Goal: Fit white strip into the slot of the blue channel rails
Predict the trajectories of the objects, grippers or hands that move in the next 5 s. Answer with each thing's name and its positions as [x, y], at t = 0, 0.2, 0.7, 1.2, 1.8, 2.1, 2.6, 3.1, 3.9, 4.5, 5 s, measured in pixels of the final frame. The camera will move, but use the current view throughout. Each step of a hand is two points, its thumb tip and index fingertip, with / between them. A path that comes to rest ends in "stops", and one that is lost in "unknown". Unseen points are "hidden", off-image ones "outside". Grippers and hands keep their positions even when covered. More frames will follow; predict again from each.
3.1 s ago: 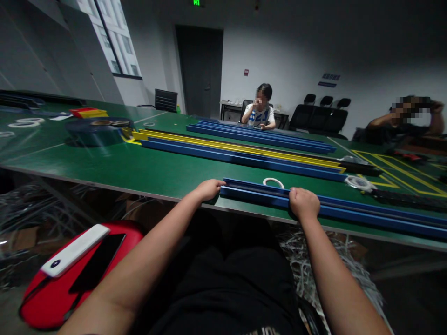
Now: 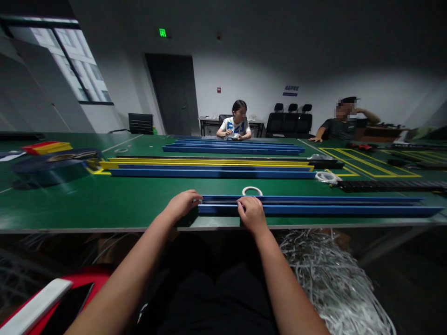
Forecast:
long blue channel rail: [314, 206] [314, 206] [314, 206] [314, 206] [314, 206] [314, 206] [314, 206] [305, 210] [264, 210] [236, 209] [202, 211]
thin white strip: hidden hidden hidden hidden [213, 203] [216, 199] [252, 201] [266, 202] [249, 209] [261, 199] [258, 209]
left hand: [200, 202]/[203, 201] [199, 203]/[204, 202] [198, 206]/[205, 204] [197, 207]/[205, 205] [200, 207]/[203, 208] [208, 198]/[206, 201] [243, 192]/[242, 189] [227, 200]/[219, 203] unknown
right hand: [240, 205]/[237, 204] [242, 205]/[240, 205] [243, 206]/[240, 206] [242, 206]/[240, 206] [241, 205]/[239, 206] [235, 204]/[233, 199] [262, 190]/[258, 194] [274, 203]/[273, 204] [252, 213]/[256, 208] [268, 191]/[273, 201] [257, 198]/[265, 205]

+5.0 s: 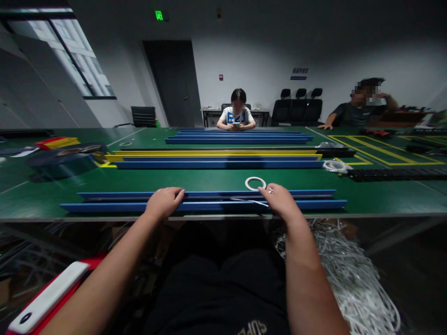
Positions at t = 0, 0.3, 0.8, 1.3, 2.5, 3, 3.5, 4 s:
long blue channel rail: [205, 202] [185, 200] [184, 200] [180, 201] [149, 203] [137, 204] [133, 204] [132, 205]
thin white strip: [260, 199] [255, 200] [263, 186] [256, 199] [262, 198] [272, 190] [324, 198] [384, 187]
left hand: [185, 192]/[183, 193] [166, 190]/[165, 191] [211, 187]/[210, 189] [221, 191]/[214, 194] [223, 194]/[221, 190] [221, 197]/[218, 191] [210, 196]/[209, 191] [209, 195]/[209, 191]
right hand: [259, 188]/[267, 195] [256, 207]/[262, 206] [267, 182]/[271, 188] [262, 195]/[260, 196] [258, 202]/[260, 191] [272, 180]/[271, 185] [349, 190]/[342, 193] [376, 196]/[411, 189]

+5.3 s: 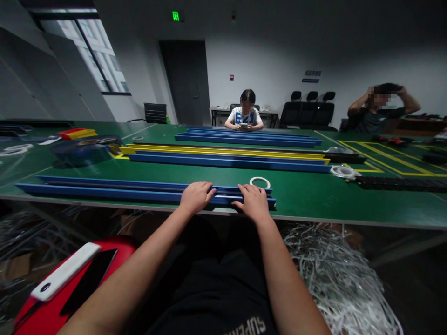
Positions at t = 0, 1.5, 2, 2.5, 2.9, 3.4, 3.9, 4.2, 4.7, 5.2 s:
long blue channel rail: [155, 194] [132, 180] [99, 116] [88, 16] [214, 27] [280, 185] [292, 189] [290, 194] [287, 200] [283, 202]
right hand: [234, 202]/[238, 186] [242, 194]/[242, 179] [221, 203]/[230, 175] [212, 221]/[210, 188] [272, 178]/[271, 160] [343, 189]/[308, 166] [317, 182]/[308, 180] [304, 188]/[302, 187] [329, 196]/[330, 202] [322, 197]/[334, 200]

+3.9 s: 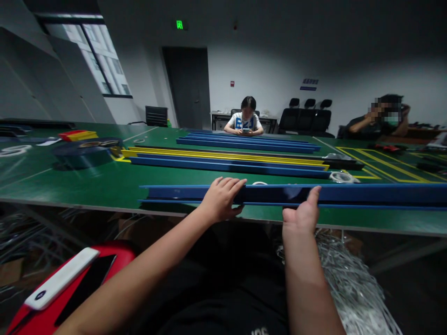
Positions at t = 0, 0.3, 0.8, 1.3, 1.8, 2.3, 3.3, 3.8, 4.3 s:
long blue channel rail: [297, 195] [294, 200] [290, 206] [286, 208] [280, 209] [281, 208] [332, 209] stops
left hand: [242, 206]/[246, 181] [245, 209]/[239, 190] [250, 214]/[242, 196] [254, 215]/[243, 198] [251, 215]/[245, 197] [186, 204]/[185, 189] [224, 193]/[225, 191] [217, 203]/[220, 198] [217, 202]/[219, 198]
right hand: [320, 188]/[310, 186] [307, 194]/[304, 193] [330, 202]/[331, 207] [324, 203]/[335, 206] [290, 185]/[291, 179] [226, 209]/[234, 192] [261, 193]/[261, 195] [256, 198]/[254, 192] [257, 197]/[254, 193]

